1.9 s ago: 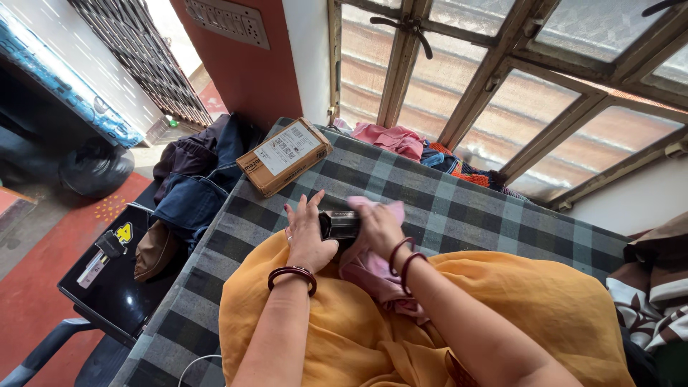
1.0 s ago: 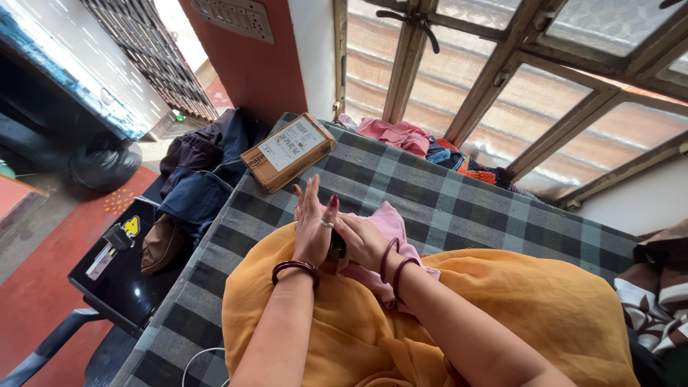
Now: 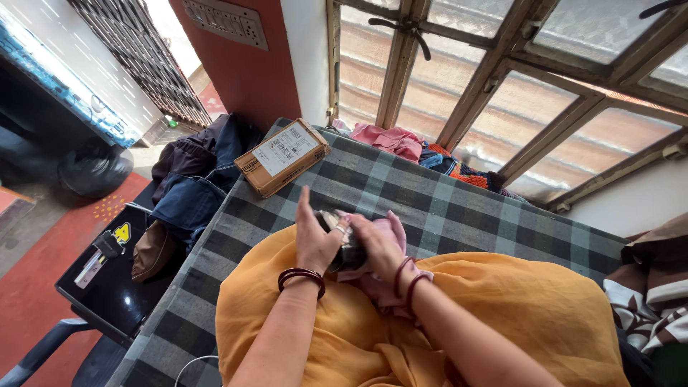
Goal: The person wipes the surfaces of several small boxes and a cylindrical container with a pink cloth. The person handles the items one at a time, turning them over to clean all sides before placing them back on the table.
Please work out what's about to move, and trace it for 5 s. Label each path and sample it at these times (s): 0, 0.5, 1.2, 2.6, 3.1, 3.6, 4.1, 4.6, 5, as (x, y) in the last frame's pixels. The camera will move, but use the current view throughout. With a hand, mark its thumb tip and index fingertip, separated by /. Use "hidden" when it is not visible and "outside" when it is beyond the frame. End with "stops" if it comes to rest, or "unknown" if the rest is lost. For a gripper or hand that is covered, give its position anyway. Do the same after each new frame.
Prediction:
black product box: (343, 241) (352, 244) (352, 231) (352, 237) (333, 237) (318, 245) (334, 236) (359, 234) (358, 237)
pink cloth: (387, 267) (393, 276) (386, 273) (388, 262) (370, 247) (368, 244) (375, 266) (388, 273) (376, 242)
left hand: (344, 220)/(302, 188) (345, 222)/(304, 183) (357, 253)/(315, 200) (362, 268)/(329, 197) (348, 253)/(317, 201) (319, 208)/(294, 202) (330, 222)/(290, 201) (354, 253)/(320, 184) (343, 244)/(322, 211)
right hand: (359, 245)/(350, 223) (382, 225)/(373, 215) (377, 209)/(369, 203) (379, 224)/(374, 215) (339, 228)/(326, 216) (342, 242)/(333, 235) (374, 233)/(372, 222) (390, 218)/(386, 210) (328, 231)/(318, 216)

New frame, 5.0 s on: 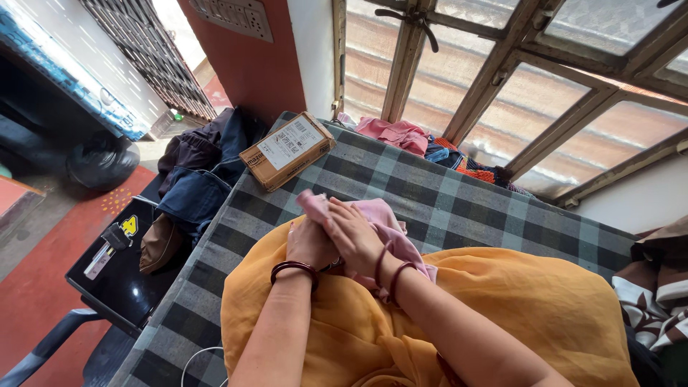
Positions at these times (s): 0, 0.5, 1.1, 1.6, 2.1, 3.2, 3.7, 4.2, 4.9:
black product box: (360, 231) (358, 235) (347, 228) (330, 229) (323, 212) (341, 228) (345, 234) (345, 241) (349, 253)
pink cloth: (378, 236) (383, 270) (384, 268) (389, 248) (383, 236) (378, 264) (381, 259) (384, 256) (389, 241)
left hand: (346, 239)/(325, 205) (348, 249)/(353, 201) (329, 199)/(320, 199) (318, 214)/(303, 207) (329, 220)/(304, 184) (348, 231)/(320, 204) (358, 250)/(339, 204) (337, 202)/(319, 190) (349, 229)/(344, 185)
right hand: (331, 225)/(321, 210) (378, 209)/(371, 208) (385, 219)/(377, 228) (354, 230)/(357, 236) (341, 232)/(334, 221) (376, 210)/(377, 207) (362, 209)/(352, 211) (355, 219)/(346, 221) (356, 226)/(344, 214)

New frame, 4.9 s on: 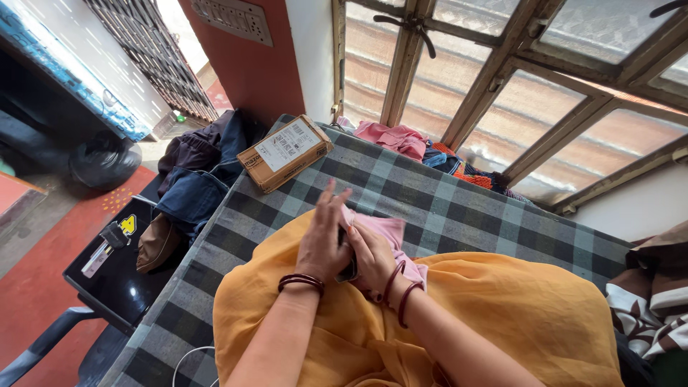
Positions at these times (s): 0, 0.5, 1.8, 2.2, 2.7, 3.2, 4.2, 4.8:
black product box: (346, 256) (344, 264) (337, 231) (360, 231) (353, 230) (346, 241) (382, 218) (383, 219)
pink cloth: (387, 245) (390, 246) (383, 244) (384, 270) stops
brown cardboard box with label: (284, 153) (284, 153) (284, 153) (284, 153) (284, 153) (284, 153) (284, 153) (279, 127)
left hand: (347, 232)/(342, 189) (344, 230)/(305, 205) (345, 238)/(323, 187) (353, 255)/(342, 193) (337, 216)/(327, 190) (347, 239)/(314, 182) (322, 164)/(295, 147) (310, 157)/(276, 108)
right hand: (354, 229)/(343, 217) (358, 239)/(351, 233) (361, 223)/(353, 202) (387, 207)/(386, 208) (373, 214)/(365, 202) (348, 223)/(337, 220) (377, 236)/(390, 208) (380, 235)/(392, 205)

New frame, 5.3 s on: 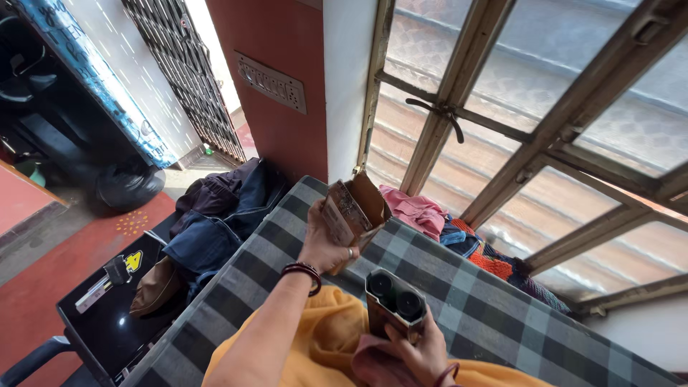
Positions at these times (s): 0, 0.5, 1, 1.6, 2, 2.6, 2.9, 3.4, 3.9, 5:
black product box: (394, 307) (463, 315) (445, 291) (420, 282) (398, 299) (381, 285) hidden hidden hidden hidden
pink cloth: (378, 363) (378, 363) (378, 363) (378, 363) (378, 363) (378, 363) (378, 363) (398, 363) (409, 310) (380, 305)
brown cardboard box with label: (353, 215) (388, 302) (393, 366) (362, 345) (364, 347) (377, 323) (370, 328) (367, 328) (361, 300) (331, 269)
left hand: (358, 253)/(329, 200) (392, 320)/(358, 251) (408, 348)/(386, 278) (415, 340)/(360, 282) (407, 329)/(365, 284) (401, 327)/(351, 255) (401, 326)/(386, 269) (394, 346)/(382, 269) (390, 315)/(374, 258) (340, 268)/(295, 250)
right hand: (391, 330)/(409, 299) (451, 332)/(476, 303) (433, 297)/(463, 271) (408, 301)/(437, 281) (384, 315)/(421, 292) (409, 308)/(419, 272) (385, 338)/(386, 295) (396, 357)/(407, 343) (380, 312)/(377, 294) (382, 263)/(381, 252)

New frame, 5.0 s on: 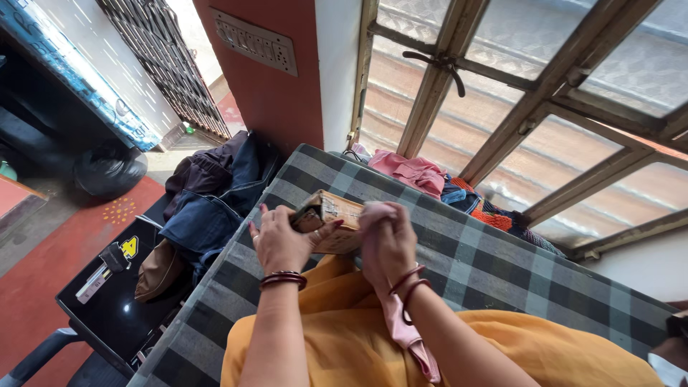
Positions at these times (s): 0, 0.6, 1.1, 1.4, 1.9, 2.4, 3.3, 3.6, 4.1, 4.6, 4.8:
pink cloth: (383, 258) (362, 218) (388, 265) (383, 256) (379, 247) (405, 261) (413, 253) (404, 250) (412, 266) (430, 270) (434, 262)
brown cardboard box with label: (335, 224) (320, 211) (359, 236) (357, 234) (355, 232) (373, 233) (377, 240) (371, 236) (371, 247) (373, 249) (371, 241)
left hand: (339, 227)/(291, 214) (310, 201)/(285, 197) (342, 212)/(312, 203) (335, 210)/(308, 203) (339, 214)/(321, 203) (369, 234)/(356, 203) (358, 257)/(367, 221) (348, 253)/(359, 216) (365, 234)/(362, 205) (350, 221)/(327, 206) (350, 210)/(332, 195)
right hand: (380, 218)/(378, 207) (342, 226)/(336, 206) (396, 243)/(396, 233) (367, 276)/(365, 246) (366, 273)/(366, 249) (422, 240)/(424, 231) (414, 249)/(417, 231) (399, 255)/(407, 226) (418, 258)/(416, 243) (464, 253)/(458, 242) (459, 247)/(461, 231)

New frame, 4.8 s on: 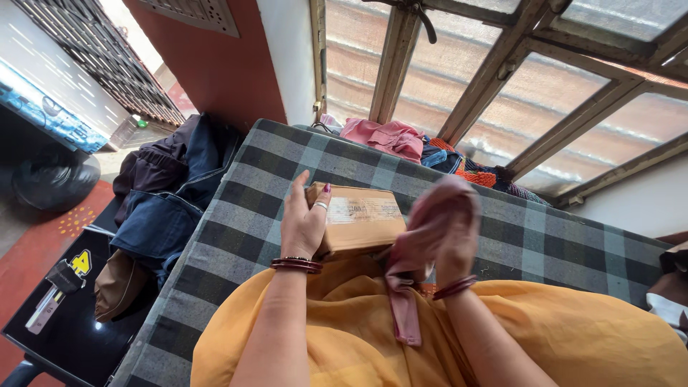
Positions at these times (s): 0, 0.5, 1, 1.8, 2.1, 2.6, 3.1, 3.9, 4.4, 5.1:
pink cloth: (428, 236) (383, 242) (368, 233) (388, 233) (377, 229) (396, 249) (392, 233) (401, 253) (397, 251) (394, 250)
brown cardboard box with label: (356, 221) (357, 222) (362, 220) (359, 219) (360, 221) (351, 223) (365, 221) (375, 215) (368, 224) (363, 220)
left hand: (327, 189)/(306, 173) (334, 193)/(314, 178) (335, 196)/(319, 176) (335, 196)/(324, 174) (334, 197)/(324, 174) (328, 198)/(287, 194) (359, 210)/(320, 164) (375, 246)/(347, 167) (365, 265)/(342, 176) (323, 181)/(350, 191)
right hand: (454, 217)/(456, 198) (393, 236)/(390, 218) (368, 264)/(368, 225) (393, 233)/(394, 207) (361, 269)/(377, 221) (397, 223)/(409, 205) (397, 243)/(393, 215) (413, 232)/(423, 196) (401, 229)/(395, 199) (402, 228)/(404, 197)

